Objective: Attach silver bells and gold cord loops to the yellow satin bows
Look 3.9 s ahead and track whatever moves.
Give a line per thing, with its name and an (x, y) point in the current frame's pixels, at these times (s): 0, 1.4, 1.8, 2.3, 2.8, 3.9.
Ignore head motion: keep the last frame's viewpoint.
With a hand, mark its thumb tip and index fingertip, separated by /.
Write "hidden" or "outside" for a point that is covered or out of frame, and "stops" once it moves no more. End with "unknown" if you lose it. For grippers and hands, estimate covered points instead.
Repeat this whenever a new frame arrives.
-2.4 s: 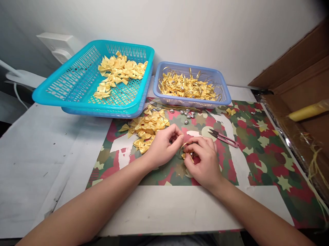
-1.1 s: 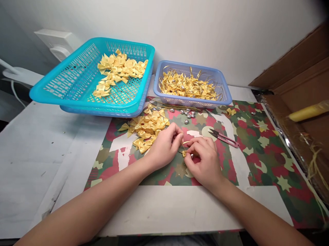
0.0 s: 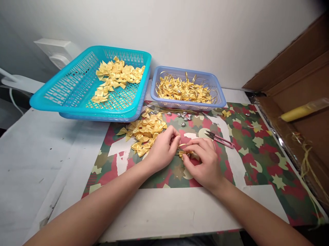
pink thread snips: (220, 140) (201, 155) (195, 154) stops
right hand: (189, 152)/(185, 153) (199, 158)/(200, 160) (195, 155)/(203, 162) (194, 154)/(202, 160) (194, 154)/(204, 162) (193, 154)/(200, 161)

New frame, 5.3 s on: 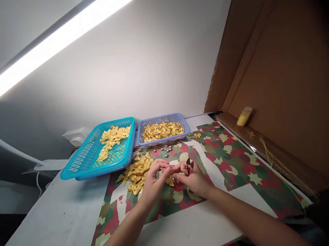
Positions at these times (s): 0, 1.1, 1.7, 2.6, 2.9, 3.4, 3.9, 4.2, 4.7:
pink thread snips: (190, 166) (196, 153) (231, 137) (202, 147) (197, 150) (190, 153) stops
left hand: (169, 167)/(170, 172) (165, 164)/(166, 169) (170, 179)/(167, 172) (169, 179)/(168, 183) (170, 175)/(167, 178) (169, 176)/(168, 176) (168, 180)/(170, 181) stops
right hand: (172, 174)/(188, 173) (181, 167)/(195, 162) (215, 136)/(225, 143) (199, 147)/(201, 149) (193, 151)/(194, 149) (174, 180)/(178, 183) (176, 177)/(176, 181) (175, 176)/(178, 184) (176, 175)/(179, 183)

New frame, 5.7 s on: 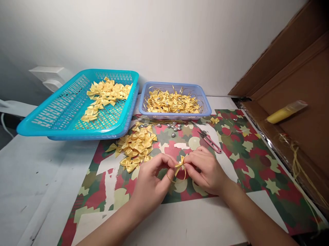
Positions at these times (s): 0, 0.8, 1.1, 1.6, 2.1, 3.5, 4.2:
left hand: (174, 166)/(175, 170) (183, 169)/(172, 170) (183, 169)/(170, 170) (182, 168)/(169, 170) (180, 168)/(168, 171) (176, 163)/(167, 160) (177, 163)/(172, 174)
right hand: (186, 163)/(185, 169) (188, 168)/(187, 175) (187, 169)/(187, 176) (186, 170)/(187, 177) (186, 170)/(189, 179) (181, 165)/(188, 174) (182, 163)/(188, 174)

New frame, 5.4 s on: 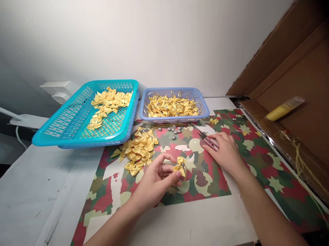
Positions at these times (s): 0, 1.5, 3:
yellow satin bow with bell and gold cord: (180, 167) (176, 161) hidden
pink thread snips: (209, 141) (188, 164) (190, 155)
left hand: (184, 171)/(174, 166) (177, 167)/(165, 174) (191, 82)/(187, 80)
right hand: (205, 143)/(208, 139) (187, 166)/(187, 166) (187, 155)/(187, 155)

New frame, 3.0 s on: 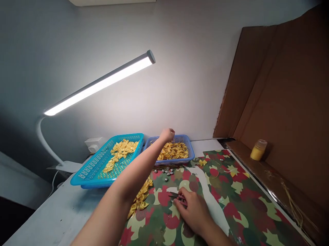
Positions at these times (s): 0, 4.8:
pink thread snips: (179, 198) (196, 188)
right hand: (177, 198)/(179, 199) (202, 197)/(205, 203)

